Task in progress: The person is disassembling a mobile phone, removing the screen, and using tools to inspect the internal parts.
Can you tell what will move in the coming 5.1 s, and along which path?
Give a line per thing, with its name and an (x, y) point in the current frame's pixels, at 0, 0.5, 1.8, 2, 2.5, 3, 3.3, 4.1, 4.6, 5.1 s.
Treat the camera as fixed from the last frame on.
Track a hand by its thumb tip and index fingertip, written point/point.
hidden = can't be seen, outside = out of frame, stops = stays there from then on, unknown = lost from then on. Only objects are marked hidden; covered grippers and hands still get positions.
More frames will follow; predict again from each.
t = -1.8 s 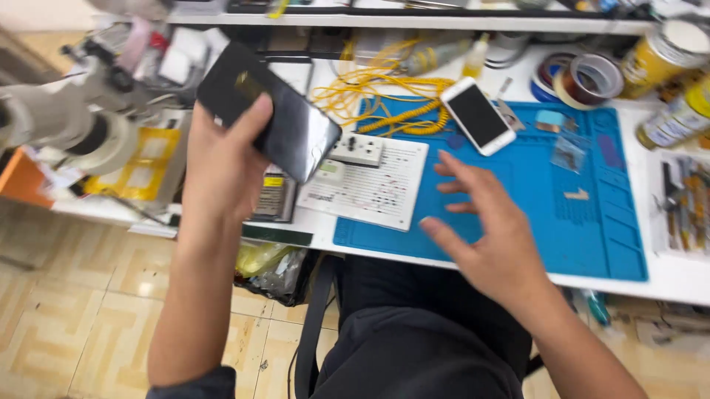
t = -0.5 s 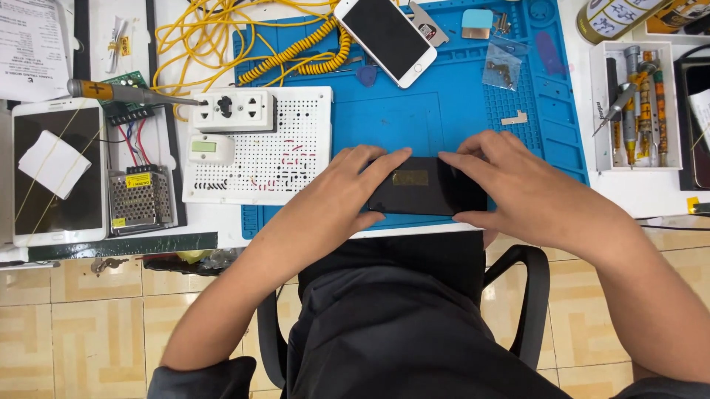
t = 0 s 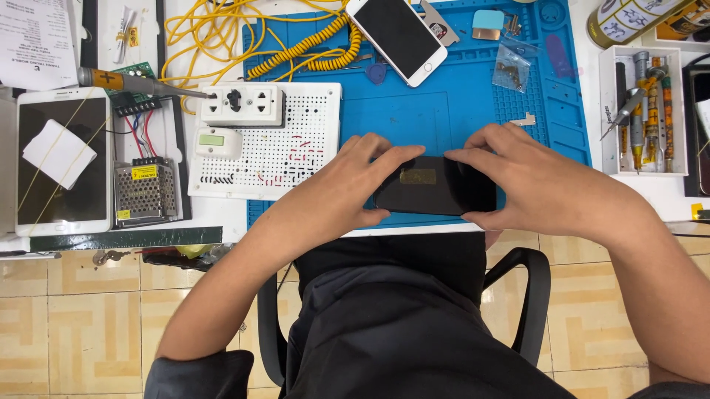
black smartphone: (435, 186) (438, 185) (410, 198) (413, 197) stops
small silver metal bracket: (524, 120) (524, 120) (524, 120) (524, 122) (523, 122) (533, 129) (541, 134) (499, 144) (455, 74) hidden
left hand: (386, 214)/(422, 152) (395, 193)/(414, 148) (368, 165)/(384, 154) (368, 156)/(382, 148) (367, 150)/(378, 140) (384, 178)/(398, 162) (396, 217)/(412, 193) (501, 142)/(510, 117) (464, 60)/(464, 50) (494, 67)/(495, 55)
right hand: (467, 223)/(446, 156) (480, 198)/(461, 158) (563, 116)/(560, 109) (541, 119)/(548, 107) (535, 124)/(541, 113) (543, 127)/(554, 117) (554, 126)/(564, 125) (528, 144)/(523, 143) outside outside

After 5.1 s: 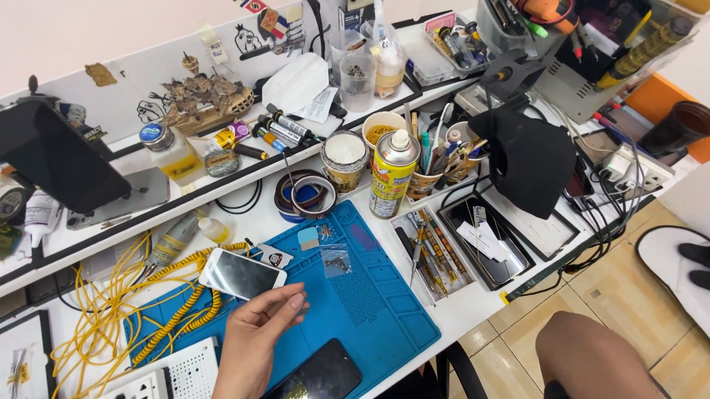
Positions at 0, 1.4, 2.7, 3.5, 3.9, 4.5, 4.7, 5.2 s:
small silver metal bracket: hidden (262, 271) (268, 341) (268, 341) (267, 339) stops
left hand: (298, 298)/(301, 283) (258, 296)/(259, 276) (261, 348)/(256, 336) (262, 347)/(255, 334) (260, 344)/(252, 336) (261, 343)/(255, 329) (260, 344)/(253, 331) (258, 342)/(246, 334)
right hand: (655, 274)/(665, 255) (537, 30)/(537, 35) (301, 325)/(278, 365) (301, 331)/(282, 362) (300, 331)/(281, 357) (301, 328)/(282, 358) (300, 331)/(282, 360) (302, 328)/(284, 349)

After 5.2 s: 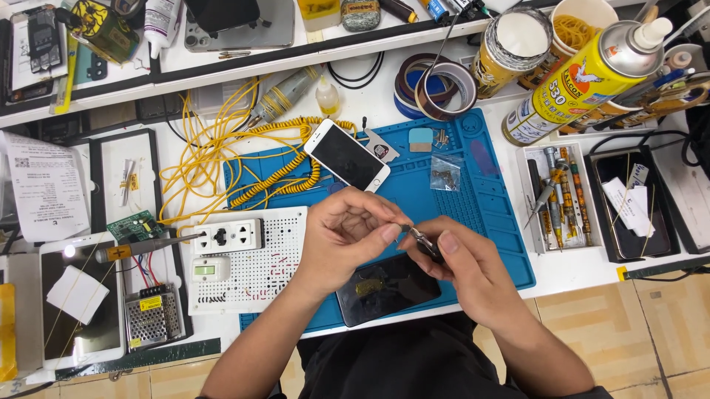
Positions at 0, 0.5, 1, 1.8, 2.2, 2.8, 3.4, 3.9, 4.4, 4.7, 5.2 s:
small silver metal bracket: (406, 228) (405, 227) (391, 216) (394, 214) (390, 215) (389, 209) (395, 215) (392, 212) (392, 207) (402, 201) (392, 206)
black-handled cutting pliers: (428, 247) (428, 246) (430, 237) (464, 240) (475, 241) (437, 256) (428, 247) (428, 244) (426, 242) (430, 241) (420, 249)
left hand: (397, 232)/(390, 220) (406, 232)/(407, 212) (388, 212)/(401, 193) (388, 212)/(403, 187) (392, 219)/(394, 201) (393, 217)/(402, 197) (393, 214)/(400, 201) (389, 209)/(393, 203) (389, 208)/(402, 196) (406, 226)/(423, 208) (407, 232)/(427, 224)
right hand: (441, 233)/(404, 246) (440, 229)/(400, 247) (451, 233)/(410, 227) (458, 237)/(444, 224) (487, 248)/(444, 234) (416, 263)/(428, 201) (416, 236)/(421, 211) (419, 230)/(418, 208) (414, 234)/(418, 208) (414, 236)/(430, 208) (402, 250)/(495, 189)

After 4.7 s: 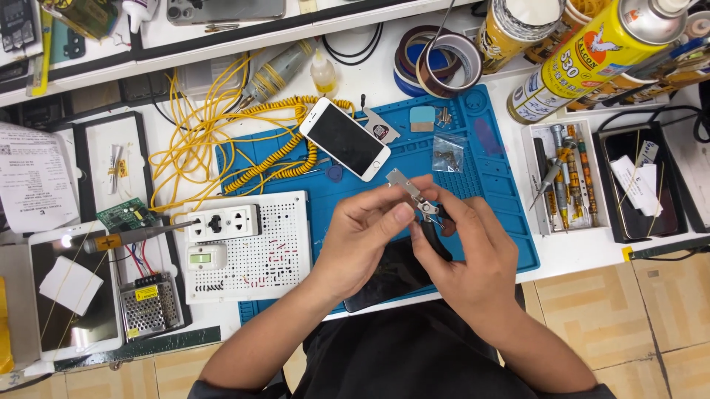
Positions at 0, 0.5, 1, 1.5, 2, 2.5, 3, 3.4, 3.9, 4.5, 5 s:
small silver metal bracket: (403, 184) (392, 189) (385, 180) (371, 179) (377, 191) (383, 201) (379, 203) (398, 188) (393, 202) (375, 218) (372, 218)
black-handled cutting pliers: (433, 225) (422, 233) (409, 229) (406, 227) (380, 198) (303, 182) (317, 199) (328, 205) (361, 239) (362, 253) (361, 250)
left hand: (408, 209)/(426, 191) (409, 216)/(430, 208) (394, 207)/(410, 206) (391, 205)/(397, 211) (354, 174)/(377, 161) (280, 159)/(309, 148) (304, 182)/(327, 170) (319, 187)/(344, 178) (360, 211)/(376, 239) (363, 220)/(390, 278) (361, 222)/(384, 274)
right hand: (416, 220)/(432, 190) (403, 235)/(501, 169) (380, 238)/(486, 177) (377, 254)/(460, 177) (415, 254)/(479, 155) (394, 206)/(399, 196) (388, 210)/(389, 191) (397, 189)/(397, 187) (403, 192)/(388, 180) (384, 212)/(367, 198) (376, 209)/(364, 196)

